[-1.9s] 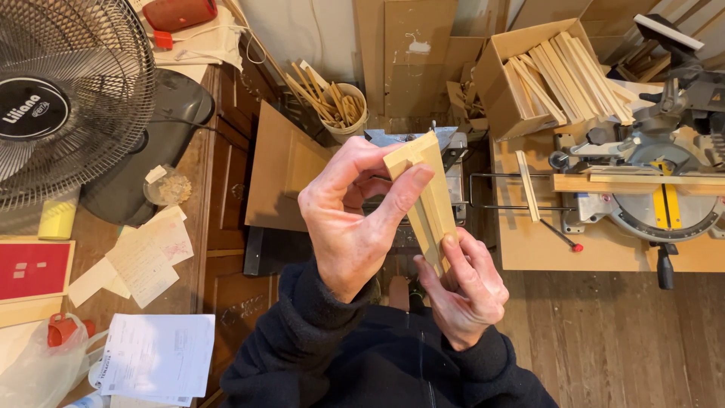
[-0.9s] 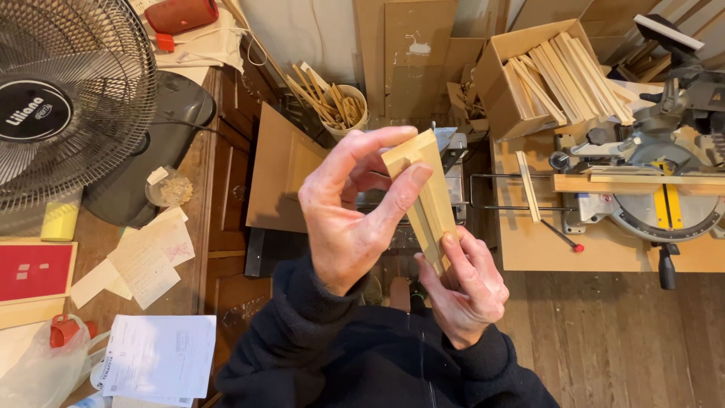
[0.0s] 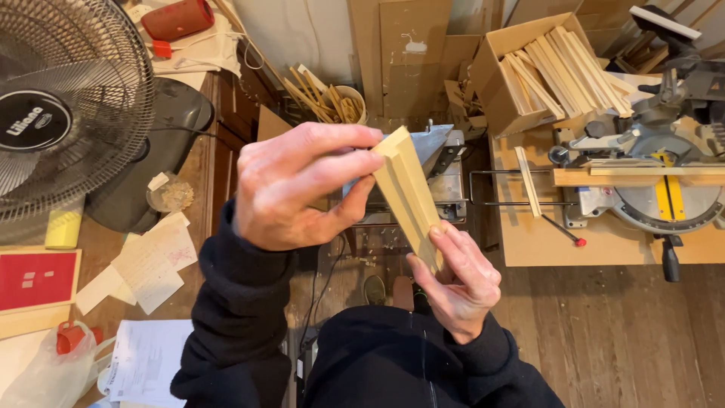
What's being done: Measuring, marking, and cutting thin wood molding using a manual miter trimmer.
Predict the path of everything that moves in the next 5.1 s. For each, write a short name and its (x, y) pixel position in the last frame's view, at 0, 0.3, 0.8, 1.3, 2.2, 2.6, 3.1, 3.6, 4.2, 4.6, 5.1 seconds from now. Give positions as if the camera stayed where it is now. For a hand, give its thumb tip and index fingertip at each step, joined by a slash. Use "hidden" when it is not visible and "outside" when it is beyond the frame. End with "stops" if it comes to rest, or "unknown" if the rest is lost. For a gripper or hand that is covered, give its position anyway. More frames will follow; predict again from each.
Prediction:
long thin wood molding strip: (419, 193) (415, 186) (423, 192) (431, 209) (431, 216) (428, 217) (425, 223) (422, 219) (423, 234) (425, 231) (423, 222)
short wood molding template: (406, 210) (399, 199) (397, 180) (385, 159) (375, 163) (372, 170) (361, 175) (357, 167) (354, 169) (368, 179) (359, 163)
black pencil with red topper: (563, 230) (563, 230) (563, 230) (563, 230) (563, 230) (563, 230) (563, 230) (563, 230) (563, 230) (565, 229) (577, 248)
left hand: (367, 163)/(380, 143) (416, 248)/(435, 198) (421, 209)/(423, 164) (415, 172)/(402, 137) (414, 181)/(400, 143) (410, 186)/(399, 146) (406, 195)/(397, 156) (403, 188)/(391, 152) (442, 270)/(445, 240) (431, 248)/(423, 218) (438, 247)/(430, 217)
right hand: (412, 254)/(437, 228) (413, 250)/(435, 220) (442, 271)/(482, 225) (443, 268)/(464, 247) (440, 270)/(462, 257) (435, 279)/(460, 260) (437, 291)/(449, 266) (436, 286)/(447, 261) (441, 275)/(454, 260) (550, 238)/(565, 224) (575, 256)/(577, 258)

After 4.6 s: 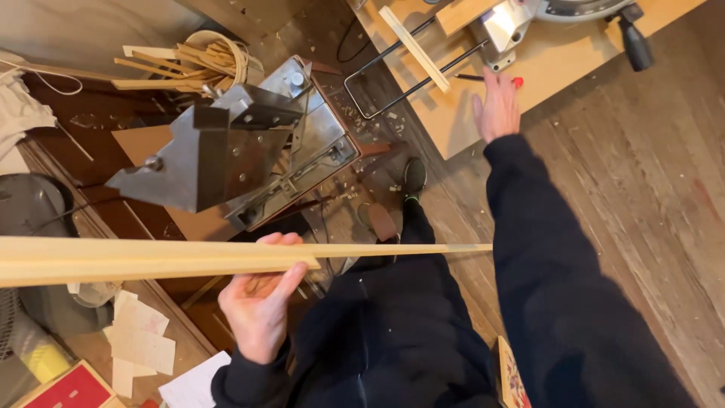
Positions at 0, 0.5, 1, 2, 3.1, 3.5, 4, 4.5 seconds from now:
long thin wood molding strip: (283, 250) (275, 241) (308, 252) (312, 256) (314, 254) (268, 244) (257, 215) (279, 210)
short wood molding template: (159, 269) (127, 271) (125, 266) (127, 271) (129, 270) (137, 250) (179, 221) (390, 68)
black pencil with red topper: (485, 79) (500, 108) (389, 293) (381, 293) (387, 297) (335, 269) (402, 227) (436, 115)
left hand: (298, 267)/(275, 235) (308, 258)/(283, 226) (310, 268)/(286, 235) (316, 274)/(294, 241) (315, 273)/(293, 240) (317, 267)/(294, 234) (309, 241)/(295, 201) (296, 213)/(297, 190)
right hand: (476, 97)/(486, 70) (504, 115)/(507, 116) (374, 294)/(371, 273) (367, 295)/(365, 274) (385, 303)/(381, 285) (329, 289)/(316, 249) (366, 232)/(384, 224) (431, 122)/(439, 116)

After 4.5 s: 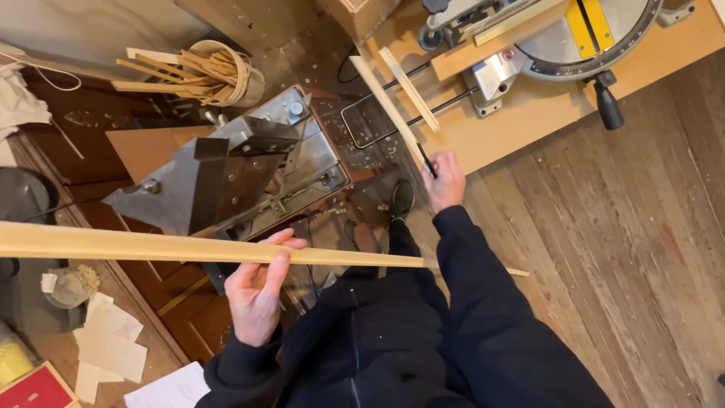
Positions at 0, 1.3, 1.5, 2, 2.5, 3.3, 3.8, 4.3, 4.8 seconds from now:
long thin wood molding strip: (266, 253) (264, 258) (260, 267) (269, 264) (293, 200) (308, 166) (297, 163) (305, 166) (298, 166)
short wood molding template: (391, 111) (359, 101) stops
black pencil with red topper: (428, 162) (459, 129) stops
left hand: (282, 257)/(286, 234) (274, 248)/(289, 239) (257, 251)/(270, 238) (153, 279)/(156, 264) (199, 242)/(191, 234) (240, 219)/(231, 206) (242, 213)/(233, 198) stops
right hand: (422, 168)/(431, 165) (453, 213)/(446, 195) (455, 283)/(450, 263) (418, 242)/(412, 228) (410, 157)/(410, 149) (409, 112)/(419, 104) (355, 168)/(358, 158) (361, 170)/(362, 159) (334, 174)/(333, 161)

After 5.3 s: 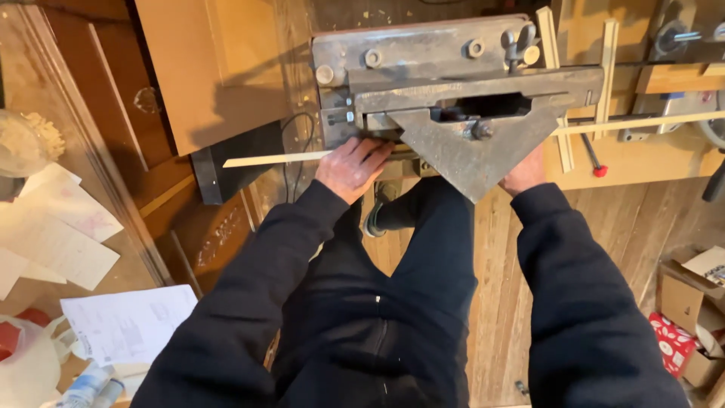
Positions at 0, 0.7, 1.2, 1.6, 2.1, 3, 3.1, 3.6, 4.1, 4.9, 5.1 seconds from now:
long thin wood molding strip: (470, 139) (474, 143) (482, 149) (475, 127) (484, 144) (663, 151) (651, 145) (653, 131) (622, 137) (608, 140) (609, 137)
right hand: (476, 151)/(481, 133) (477, 154)/(477, 133) (482, 155)/(477, 133) (472, 146)/(471, 126) (476, 157)/(474, 143) (512, 156)/(520, 153) (514, 151)/(519, 150) (510, 132)/(514, 133) (534, 116)/(525, 120) (458, 175)/(460, 150) (441, 177)/(442, 146)

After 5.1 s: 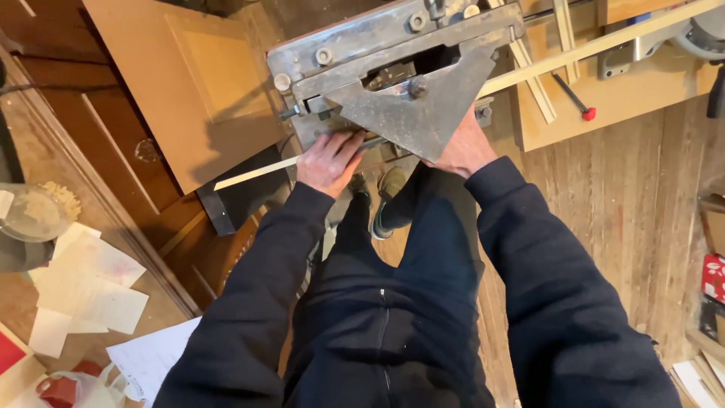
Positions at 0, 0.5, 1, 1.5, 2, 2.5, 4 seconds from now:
long thin wood molding strip: (566, 57) (568, 57) (572, 47) (574, 38) (575, 40) (573, 39) (568, 39)
right hand: (412, 146)/(404, 116) (452, 91)/(467, 69) (459, 84)/(480, 61) (478, 74)/(479, 63) (503, 71)/(501, 59) (517, 68)/(489, 57) (479, 81)/(483, 68)

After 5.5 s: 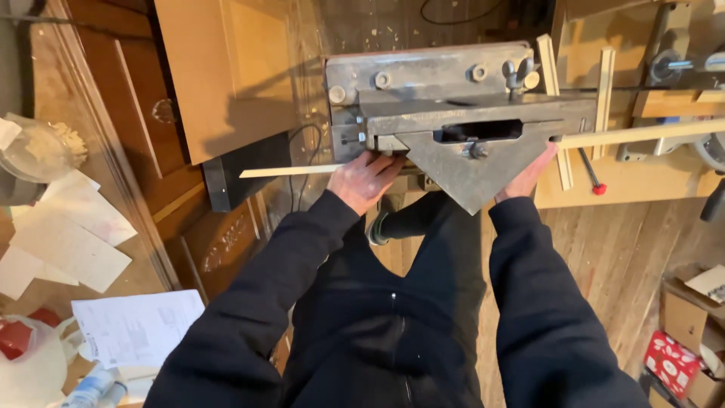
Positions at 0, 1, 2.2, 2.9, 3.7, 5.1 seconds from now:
right hand: (522, 139)/(529, 132) (504, 144)/(516, 137) (554, 147)/(527, 134) (552, 143)/(512, 128) (548, 143)/(527, 134) (540, 144)/(506, 128)

